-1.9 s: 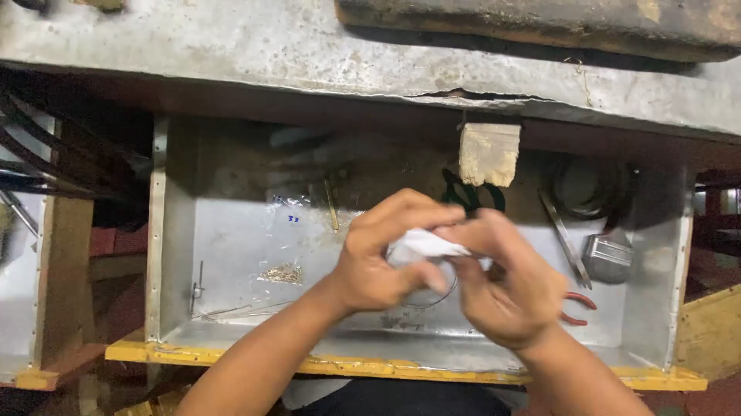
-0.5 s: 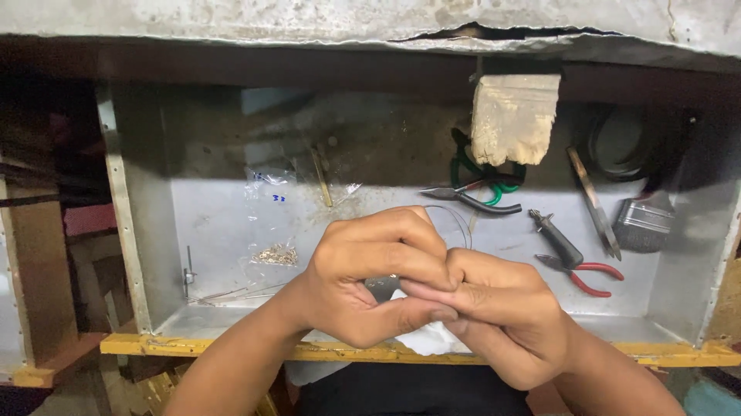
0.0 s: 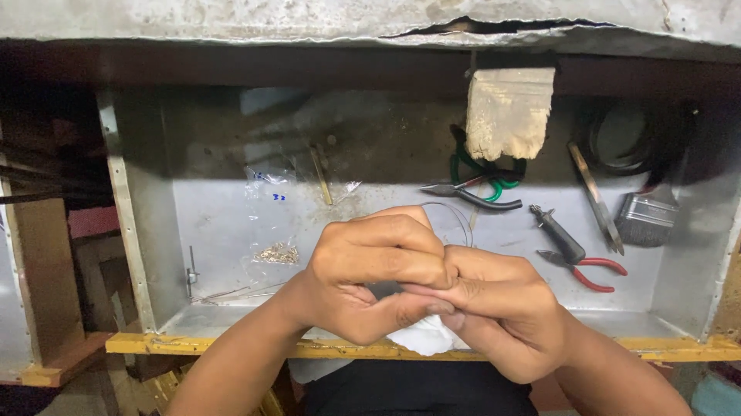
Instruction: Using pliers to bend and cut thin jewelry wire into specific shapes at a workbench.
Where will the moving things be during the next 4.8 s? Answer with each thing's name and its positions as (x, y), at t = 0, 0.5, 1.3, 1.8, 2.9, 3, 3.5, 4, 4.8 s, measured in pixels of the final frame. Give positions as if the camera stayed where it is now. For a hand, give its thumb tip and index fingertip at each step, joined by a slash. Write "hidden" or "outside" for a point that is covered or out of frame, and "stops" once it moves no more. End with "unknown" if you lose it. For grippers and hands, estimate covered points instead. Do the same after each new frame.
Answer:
white tissue: (424, 335) (424, 336) (420, 275) (437, 261) (419, 256) (413, 256) (412, 245) (462, 218) (447, 230)
left hand: (440, 304)/(447, 289) (443, 305)/(447, 288) (458, 310)/(452, 218) (434, 270)/(447, 250) (454, 274)/(434, 246) (453, 279)/(437, 236) (446, 251)/(439, 246) (457, 240)/(466, 223) (426, 241)/(450, 236)
right hand: (450, 310)/(411, 285) (450, 308)/(411, 290) (463, 281)/(436, 246) (462, 246)/(450, 215) (455, 244)/(449, 227) (458, 242)/(448, 222) (445, 254)/(444, 216) (457, 242)/(450, 241) (443, 261)/(449, 268)

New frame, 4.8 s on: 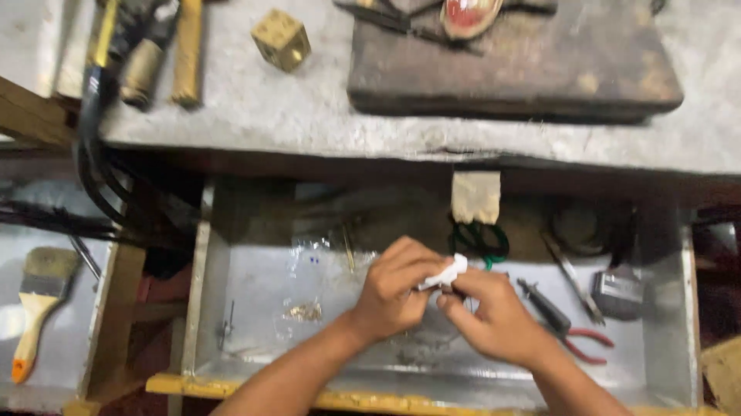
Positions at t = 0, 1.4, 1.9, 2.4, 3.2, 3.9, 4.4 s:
white tissue: (446, 273) (424, 270) (429, 276) (591, 225) stops
green-handled scissors: (478, 240) (478, 240) (478, 240) (478, 240) (478, 240) (495, 251) (493, 238)
black-handled pliers: (459, 252) (459, 252) (459, 252) (459, 252) (537, 217) hidden hidden
coil of thin wire: (436, 293) (436, 293) (436, 293) (436, 293) (432, 300) (389, 271) (359, 233)
left hand: (429, 275)/(447, 267) (425, 277)/(432, 259) (440, 260)/(436, 265) (402, 220)/(405, 218) (420, 276)/(416, 269) (395, 255)/(397, 257) (364, 214)/(353, 224)
right hand: (444, 297)/(449, 304) (462, 308)/(436, 296) (446, 266)/(443, 252) (495, 250)/(486, 239) (526, 229)/(521, 216) (503, 261)/(524, 258) (457, 284)/(463, 276)

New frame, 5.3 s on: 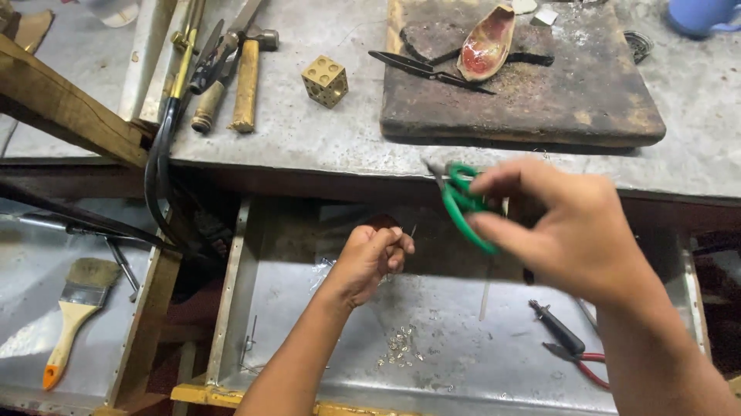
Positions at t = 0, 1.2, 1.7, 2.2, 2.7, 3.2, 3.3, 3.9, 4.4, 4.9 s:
green-handled scissors: (468, 202) (468, 159) (472, 140) hidden hidden hidden hidden hidden hidden hidden
coil of thin wire: (403, 248) (401, 271) (408, 272) (413, 264) (395, 264) (403, 262) (402, 263) (399, 266) stops
left hand: (399, 230)/(406, 253) (400, 228)/(376, 248) (402, 229)/(376, 248) (392, 226)/(370, 247) (376, 222)/(361, 238) (392, 219)/(378, 237) (394, 220)/(380, 238) (394, 227)/(388, 236) (389, 233)/(389, 235) (389, 237)/(382, 238)
right hand: (475, 223)/(477, 190) (467, 177)/(484, 152) (469, 156)/(485, 146) (495, 258)/(484, 281) (429, 335)/(424, 333) (437, 313)/(436, 313) (436, 311)/(436, 311) (434, 330)/(427, 330) (432, 342)/(408, 334) (429, 344)/(419, 339)

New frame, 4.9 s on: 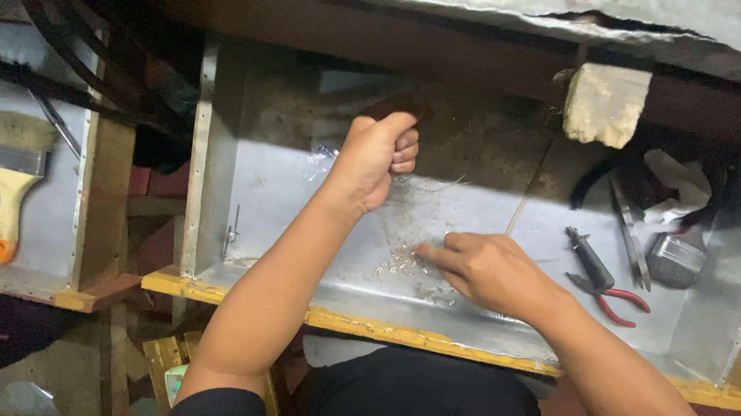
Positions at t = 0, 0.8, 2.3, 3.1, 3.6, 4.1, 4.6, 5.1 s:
coil of thin wire: (428, 179) (466, 178) (463, 179) (479, 172) (463, 175) (471, 174) stops
left hand: (413, 127)/(404, 129) (437, 118)/(429, 132) (414, 135)/(423, 135) (441, 145)/(440, 134) (406, 141)/(413, 136) (410, 138)/(416, 127) (438, 126)/(444, 121) (432, 125)/(434, 123)
right hand: (442, 266)/(429, 258) (504, 196)/(494, 202) (525, 188)/(510, 179) (516, 192)/(515, 182) (488, 208)/(487, 201) (496, 203)/(495, 200) stops

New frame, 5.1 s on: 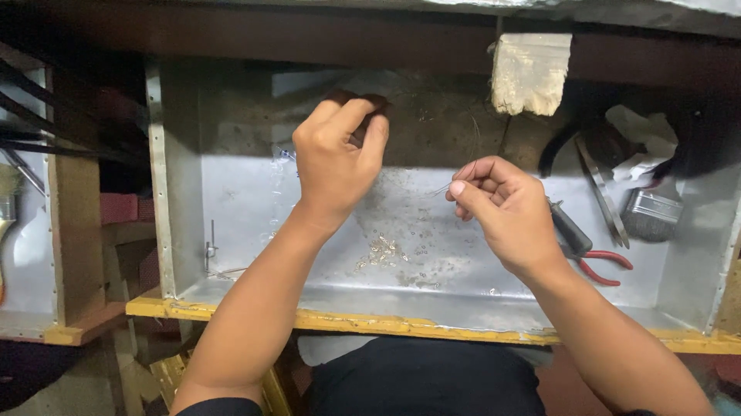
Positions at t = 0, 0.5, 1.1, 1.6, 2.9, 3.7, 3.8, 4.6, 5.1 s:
coil of thin wire: (428, 159) (422, 151) (418, 144) (408, 138) (388, 152) (393, 159) (390, 159) (407, 126) (407, 126)
left hand: (376, 116)/(378, 113) (362, 114)/(363, 116) (370, 100)/(377, 103) (353, 97)/(363, 94) (376, 118)/(366, 134) (383, 120)/(390, 130) (378, 116)/(382, 117) (443, 159)/(445, 155) (471, 231)/(474, 186)
right hand: (453, 184)/(454, 181) (470, 169)/(468, 174) (469, 172)/(478, 144) (473, 167)/(479, 150) (452, 185)/(452, 198) (416, 234)/(427, 240) (417, 233)/(429, 242) (447, 203)/(451, 200) (490, 236)/(442, 202)

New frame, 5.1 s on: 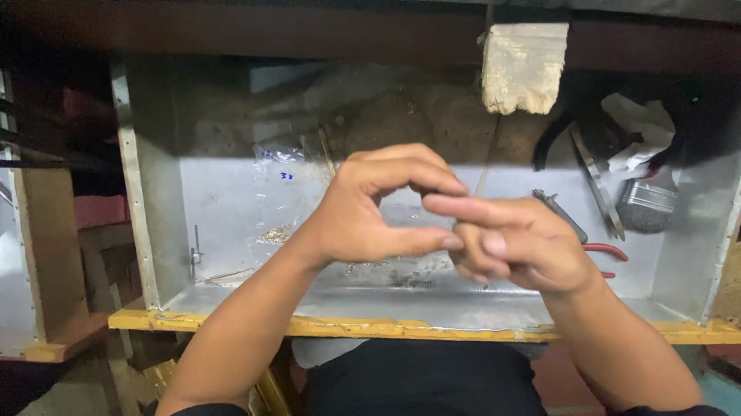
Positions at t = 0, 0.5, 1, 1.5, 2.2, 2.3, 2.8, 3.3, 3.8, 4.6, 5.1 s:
black-handled pliers: (551, 139) (551, 139) (551, 139) (551, 139) (551, 139) (551, 139) (551, 139) (598, 119) (599, 177) (470, 193) (468, 188)
left hand: (464, 242)/(467, 193) (460, 250)/(462, 229) (452, 249)/(455, 237) (461, 229)/(464, 206) (402, 132)/(393, 173) (398, 124)/(387, 168) (386, 119)/(375, 162) (417, 195)/(414, 200) (398, 195)/(409, 206) (427, 160)/(430, 165) (433, 166)/(435, 171)
right hand: (485, 244)/(434, 207) (513, 337)/(425, 233) (481, 335)/(418, 235) (488, 303)/(428, 215) (605, 111)/(595, 129) (612, 117)/(609, 116) (612, 156)/(621, 156) (605, 128)/(602, 118) (563, 254)/(564, 179) (494, 179)/(470, 165) (505, 182)/(467, 157)

